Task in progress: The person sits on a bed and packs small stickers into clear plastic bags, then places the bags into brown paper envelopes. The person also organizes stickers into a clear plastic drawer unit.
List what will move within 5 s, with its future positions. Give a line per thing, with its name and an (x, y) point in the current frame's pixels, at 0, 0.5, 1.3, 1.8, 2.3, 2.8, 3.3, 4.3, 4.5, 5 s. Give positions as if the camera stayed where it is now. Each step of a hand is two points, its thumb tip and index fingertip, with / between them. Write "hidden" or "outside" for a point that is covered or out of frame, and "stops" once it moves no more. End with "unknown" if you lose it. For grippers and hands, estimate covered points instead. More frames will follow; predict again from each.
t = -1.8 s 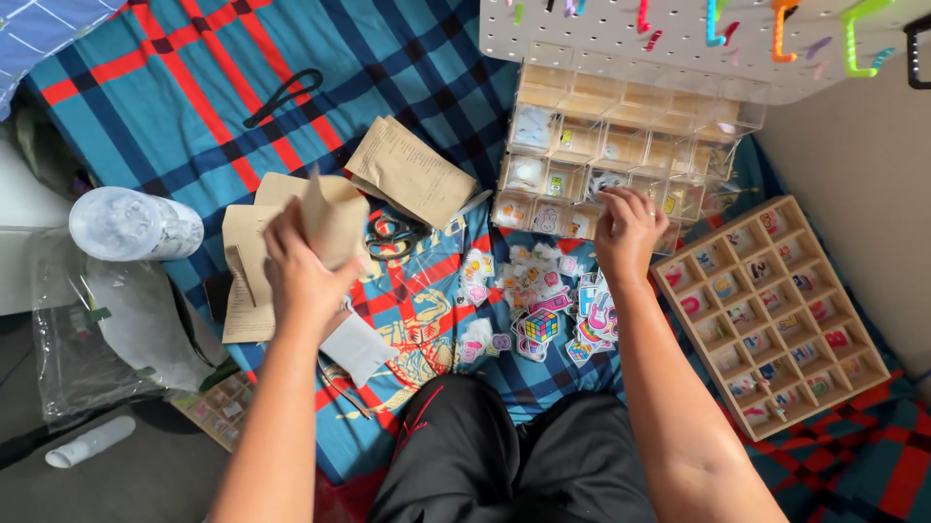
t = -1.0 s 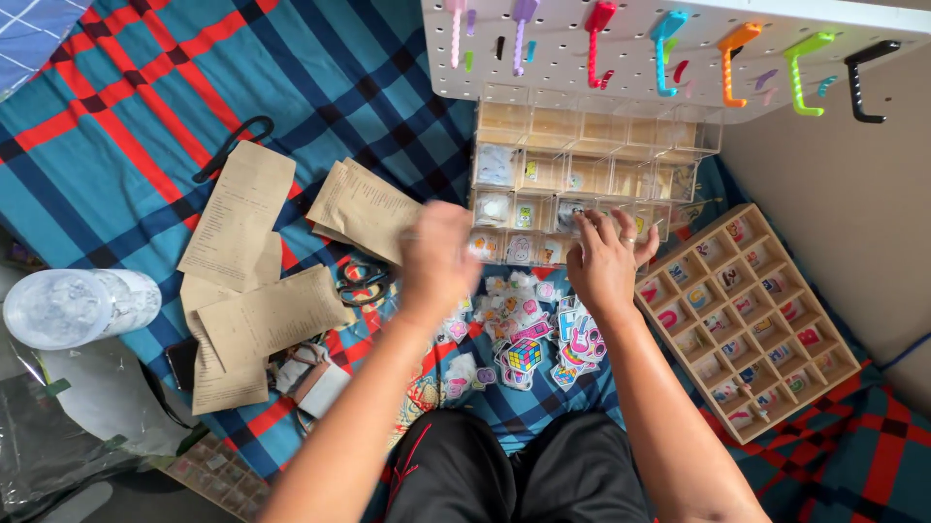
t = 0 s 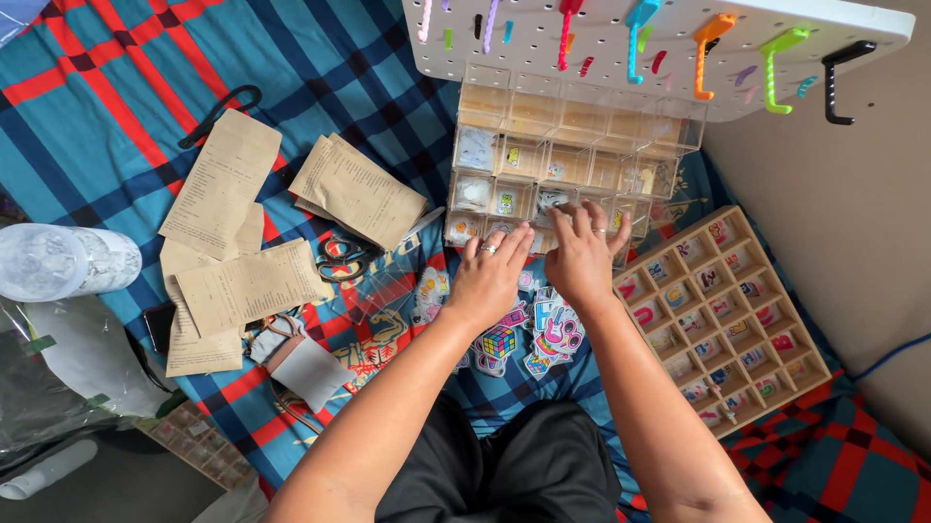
brown paper envelope: (362, 192) (362, 192) (362, 192) (362, 192) (362, 192) (362, 192) (362, 192) (333, 167) (329, 187) (289, 236)
brown paper envelope: hidden hidden hidden hidden hidden hidden hidden hidden (329, 220) (366, 155)
small dark cartoon sticker: hidden hidden hidden (514, 188) (477, 106) stops
left hand: (510, 269)/(528, 231) (526, 247)/(538, 221) (537, 218)/(539, 216) (512, 198)/(513, 185) (483, 98)/(484, 92) (479, 119)/(487, 93) (368, 253)/(347, 243) (343, 211)/(328, 211) (320, 217)/(314, 207) (309, 266)/(293, 247)
right hand: (561, 249)/(550, 211) (569, 246)/(554, 216) (571, 250)/(563, 208) (570, 245)/(563, 211) (573, 245)/(570, 213) (570, 258)/(565, 221) (561, 272)/(560, 234) (361, 214)/(356, 172) (373, 202)/(361, 185) (415, 177)/(421, 161)

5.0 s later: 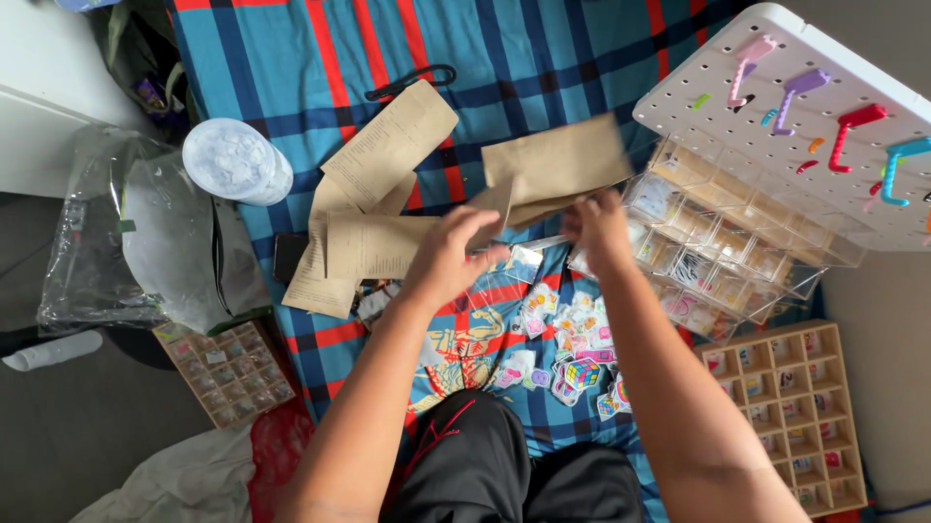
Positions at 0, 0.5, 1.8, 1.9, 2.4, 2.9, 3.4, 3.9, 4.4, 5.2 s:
brown paper envelope: (492, 211) (299, 242) (431, 150) (448, 172) stops
brown paper envelope: (557, 160) (573, 170) stops
brown paper envelope: (538, 214) (509, 228) (509, 228) (509, 228) (517, 222) (544, 229) (755, 509) outside outside outside
left hand: (489, 245)/(481, 221) (315, 298)/(288, 299) (369, 151)/(361, 115) (413, 181)/(422, 157) (476, 267)/(481, 219) (510, 269)/(515, 254) outside/(723, 504) outside outside outside
right hand: (583, 196)/(588, 184) (529, 286)/(529, 267) (485, 294)/(487, 269) (486, 294)/(484, 266) (517, 305)/(517, 281) (640, 342)/(655, 307) outside outside outside outside

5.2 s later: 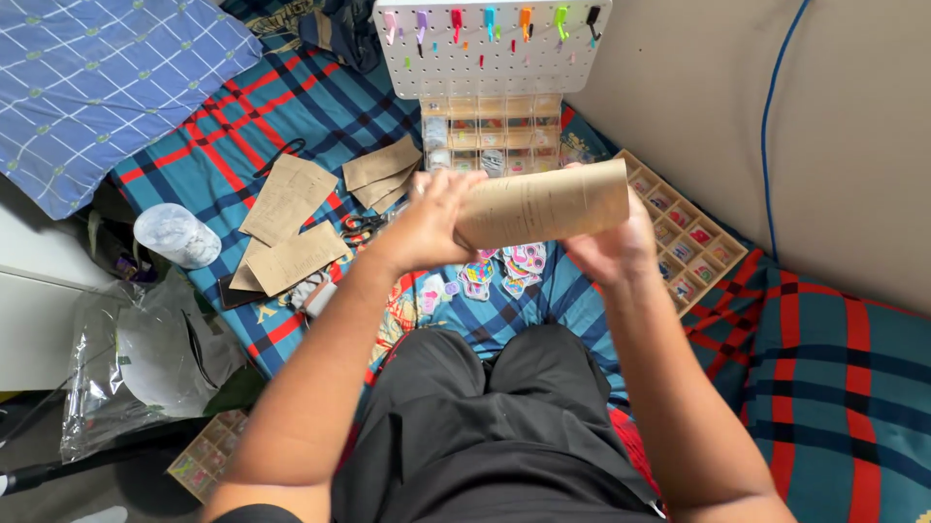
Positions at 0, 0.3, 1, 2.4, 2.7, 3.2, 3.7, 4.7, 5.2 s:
brown paper envelope: (541, 205) (528, 210) (526, 195) (469, 306) (435, 258) (276, 234) stops
bunch of small white stickers: hidden hidden (579, 258) (565, 256) (564, 265) (522, 251) (494, 239) (510, 239) (518, 239)
left hand: (473, 262)/(485, 178) (458, 196)/(494, 145) (473, 171)/(504, 133) (469, 297)/(455, 231) (434, 296)/(409, 242) (301, 265)/(253, 234) (387, 232)/(379, 218) (505, 230)/(499, 219) (516, 247)/(508, 232)
right hand: (612, 172)/(581, 167) (565, 200)/(548, 181) (572, 218)/(547, 207) (572, 229)/(555, 217) (570, 236)/(552, 226) (529, 227)/(515, 218) (503, 217)/(491, 212) (529, 225)/(507, 220) (526, 228)/(511, 224)

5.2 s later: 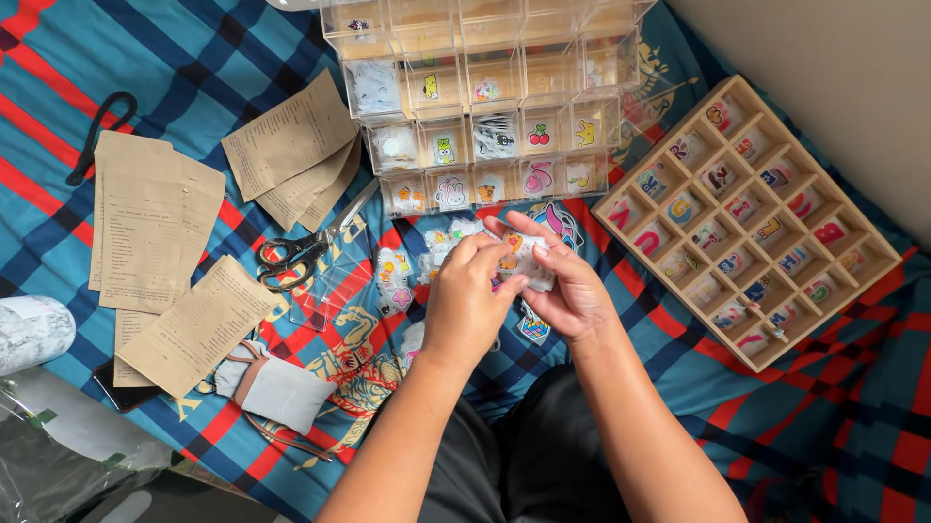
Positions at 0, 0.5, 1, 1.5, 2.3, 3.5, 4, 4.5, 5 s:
bunch of small white stickers: (525, 261) (530, 248) (532, 245) (532, 248) (556, 266) (552, 250) (549, 253) (544, 251) (527, 246)
left hand: (523, 282)/(509, 251) (503, 242)/(501, 219) (524, 251)/(516, 227) (510, 242)/(509, 222) (495, 196)/(497, 185) (545, 255)/(541, 226) (544, 259)/(532, 231) (533, 254)/(529, 225) (523, 253)/(518, 233)
right hand: (539, 245)/(512, 216) (546, 227)/(518, 197) (547, 223)/(516, 199) (535, 238)/(513, 203) (566, 247)/(552, 219) (578, 239)/(532, 189) (566, 273)/(528, 197) (561, 272)/(523, 197) (578, 201)/(516, 200)

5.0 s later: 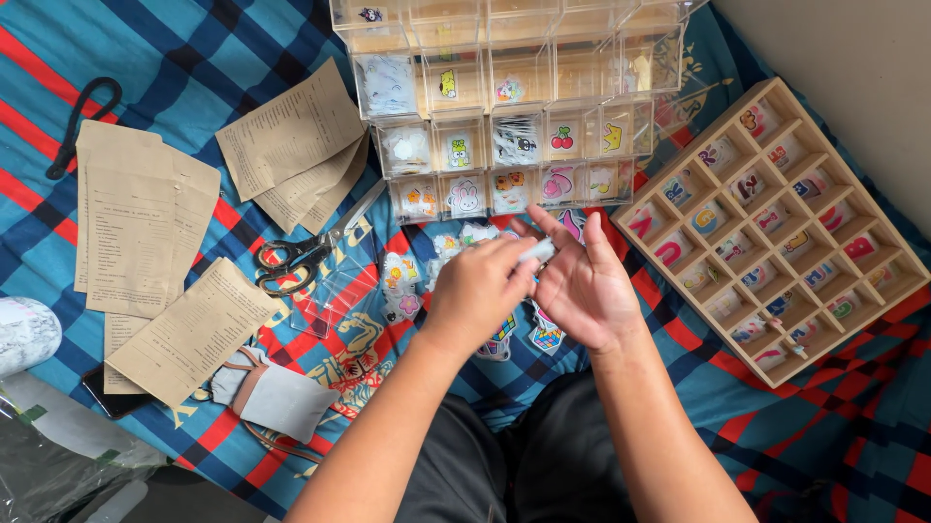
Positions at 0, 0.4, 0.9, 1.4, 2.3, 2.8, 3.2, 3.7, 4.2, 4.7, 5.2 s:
brown paper envelope: (191, 331) (191, 331) (191, 331) (191, 331) (191, 331) (191, 331) (191, 331) (183, 327) (191, 357) (294, 244) (406, 464)
brown paper envelope: hidden hidden hidden hidden hidden hidden hidden (190, 365) (69, 408) (163, 387) outside
bunch of small white stickers: (535, 253) (510, 188) (517, 190) (512, 192) (509, 194) (509, 194) (509, 194) (509, 194) (509, 194) hidden hidden
left hand: (534, 265)/(529, 243) (508, 194)/(502, 184) (516, 194)/(506, 183) (498, 201)/(495, 190) (505, 203)/(507, 195) (507, 229)/(500, 202) (295, 338)/(255, 297) (194, 360)/(183, 334) (223, 386)/(116, 377) (264, 381)/(214, 369) outside/(423, 492)
right hand: (595, 212)/(527, 206) (565, 231)/(562, 200) (545, 250)/(535, 201) (549, 229)/(533, 188) (535, 218)/(531, 179) (533, 242)/(516, 199) (525, 270)/(519, 217) (331, 380)/(292, 338) (235, 336)/(212, 331) (367, 297)/(357, 279) outside

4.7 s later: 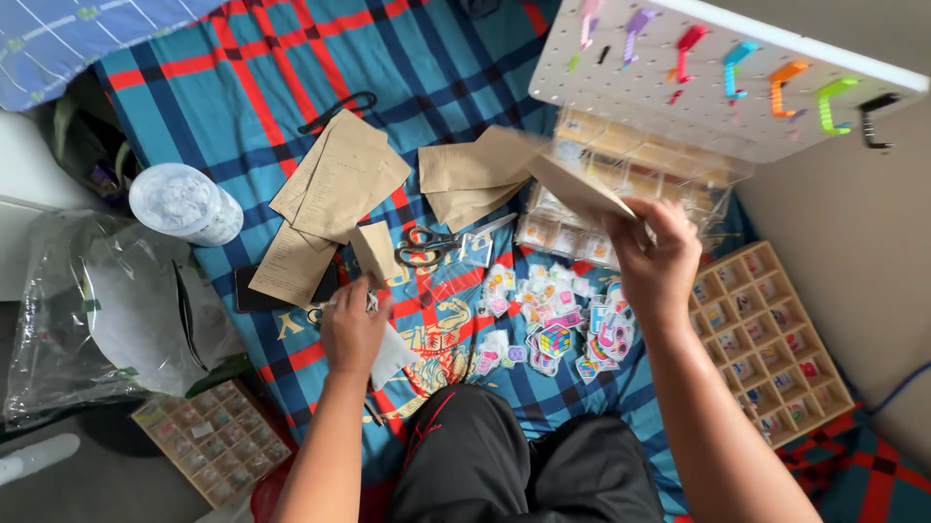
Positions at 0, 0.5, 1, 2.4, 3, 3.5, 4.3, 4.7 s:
brown paper envelope: (570, 182) (610, 323) (780, 412) (812, 239) (830, 238) (861, 218) (828, 237) (855, 261)
brown paper envelope: (374, 253) (384, 314) (384, 314) hidden hidden hidden hidden hidden
left hand: (387, 301)/(361, 274) (604, 406)/(596, 356) (685, 468)/(714, 393) (762, 179)/(889, 119) (770, 193)/outside (853, 152)/outside (763, 189)/(910, 135) (812, 209)/outside
right hand: (606, 223)/(613, 208) (690, 396)/(731, 385) (833, 455)/(887, 428) (791, 225)/(774, 183) (775, 218)/(756, 182) (789, 212)/(760, 176) (811, 241)/(796, 211) (825, 255)/(805, 222)

